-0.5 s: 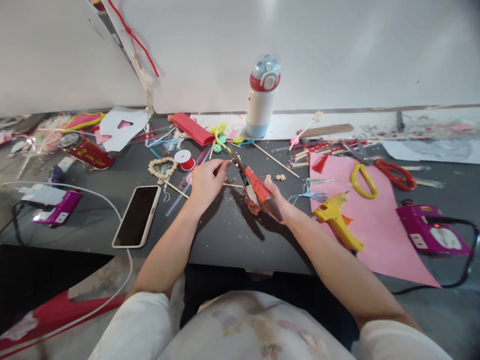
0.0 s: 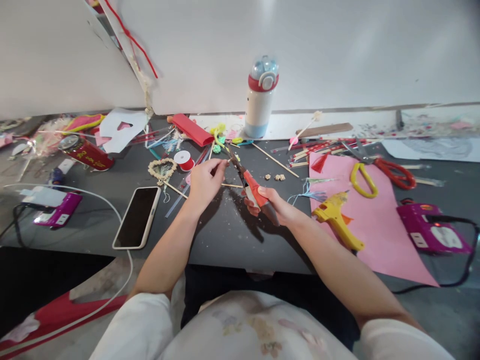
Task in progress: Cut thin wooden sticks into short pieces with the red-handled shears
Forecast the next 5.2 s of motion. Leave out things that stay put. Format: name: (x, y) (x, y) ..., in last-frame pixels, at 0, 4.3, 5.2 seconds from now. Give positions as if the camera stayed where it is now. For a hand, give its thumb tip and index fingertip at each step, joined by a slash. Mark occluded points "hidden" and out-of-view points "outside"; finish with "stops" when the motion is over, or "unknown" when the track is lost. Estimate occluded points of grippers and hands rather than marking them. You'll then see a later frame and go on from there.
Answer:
left hand: (226, 161)/(226, 172) (228, 163)/(230, 164) (227, 159)/(225, 161)
right hand: (255, 187)/(253, 200) (262, 177)/(244, 197) (255, 192)/(247, 197)

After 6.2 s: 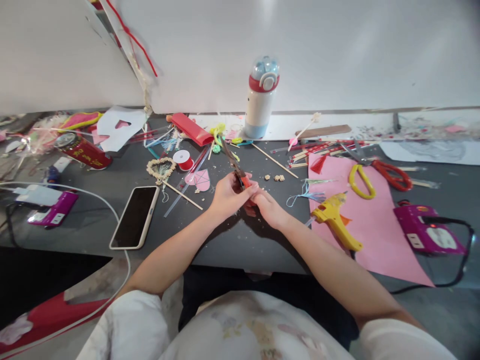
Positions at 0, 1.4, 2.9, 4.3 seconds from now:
red-handled shears: (242, 178) (251, 175) (253, 177) hidden
left hand: (260, 185)/(250, 176) (242, 176)/(244, 171) (205, 129)/(202, 127) (198, 126)/(200, 125)

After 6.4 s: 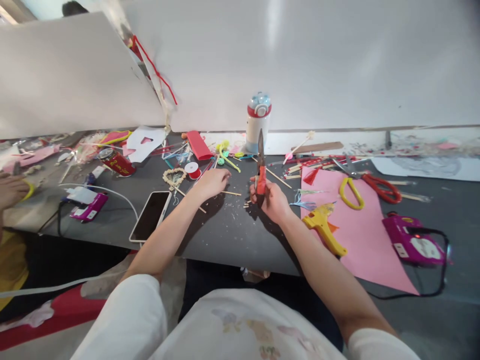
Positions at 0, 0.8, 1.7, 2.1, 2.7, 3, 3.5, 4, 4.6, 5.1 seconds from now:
red-handled shears: hidden (262, 172) (271, 169) (268, 170) stops
yellow-green craft flower: (223, 153) (226, 148) (226, 154) (232, 164) (237, 152) (239, 147) (232, 149) stops
left hand: (225, 178)/(230, 177) (228, 156)/(224, 154) (225, 165)/(221, 167) (233, 182)/(229, 187) (236, 163)/(235, 167) (233, 153)/(230, 156) (234, 156)/(231, 155) (235, 157)/(236, 157) (235, 159)/(234, 159) (238, 161)/(236, 157)

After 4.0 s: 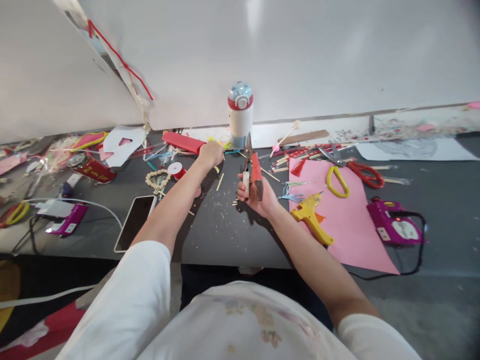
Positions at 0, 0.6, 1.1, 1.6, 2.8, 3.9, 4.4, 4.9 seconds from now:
red-handled shears: (253, 167) (251, 166) (252, 167) (253, 168) (253, 167) (248, 170) (238, 181) (228, 192)
long wooden stick: (169, 202) (169, 202) (169, 202) (169, 202) (169, 202) (180, 185) (189, 160) (186, 166)
left hand: (221, 154)/(222, 154) (221, 156)/(220, 156) (225, 158)/(222, 153) (230, 160)/(225, 161) (196, 184)/(195, 187) (188, 187)/(190, 186) (201, 158)/(206, 159) (205, 168)/(209, 168)

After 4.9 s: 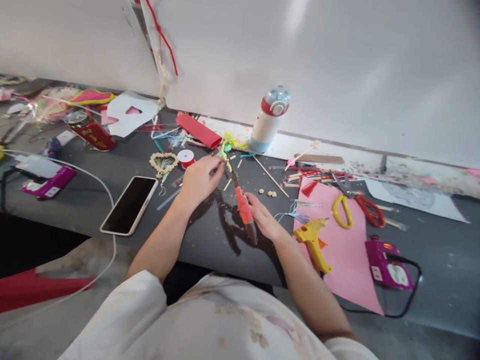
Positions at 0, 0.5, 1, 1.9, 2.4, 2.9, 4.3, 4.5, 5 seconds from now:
red-handled shears: (240, 196) (241, 196) (241, 196) (242, 196) (239, 198) (238, 198) (254, 183) (259, 181) (259, 182)
long wooden stick: (216, 162) (220, 168) (219, 170) (217, 173) (217, 172) (216, 172) (225, 158) (228, 160) (228, 168)
left hand: (222, 165)/(225, 166) (225, 169)/(227, 170) (225, 170)/(227, 170) (226, 171)/(225, 173) (224, 171)/(218, 182) (223, 173)/(215, 182) (265, 206)/(260, 184) (265, 211)/(266, 179) (258, 188)/(264, 182)
right hand: (245, 204)/(237, 201) (244, 203)/(236, 200) (251, 201)/(238, 203) (242, 212)/(239, 205) (240, 215)/(237, 201) (243, 218)/(235, 202) (252, 194)/(244, 190) (260, 195)/(248, 194) (261, 195)/(253, 197)

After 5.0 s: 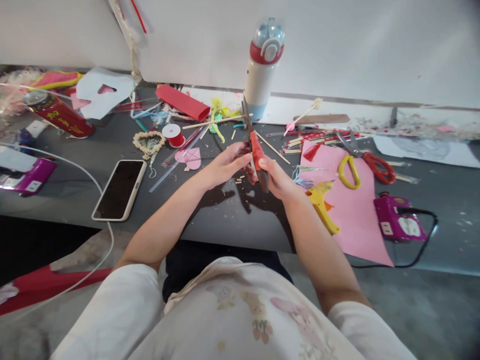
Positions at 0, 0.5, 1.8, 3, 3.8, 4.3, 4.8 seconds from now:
red-handled shears: (254, 144) (266, 135) (284, 127) (278, 130) (274, 131) (272, 133) (270, 134)
long wooden stick: (213, 122) (228, 113) (245, 105) (239, 110) (236, 113) (235, 115) (233, 117)
small cut stick pieces: (239, 180) (239, 180) (251, 174) (249, 174) (238, 181) stops
left hand: (254, 152)/(260, 147) (231, 172)/(243, 173) (249, 178)/(250, 177) (248, 174)/(244, 176) (234, 174)/(234, 176) (228, 174)/(233, 177) (230, 177)/(232, 179)
right hand: (257, 157)/(249, 164) (268, 146)/(264, 160) (289, 131)/(273, 148) (285, 132)/(270, 152) (276, 137)/(271, 153) (271, 140)/(267, 154) (268, 144)/(273, 159)

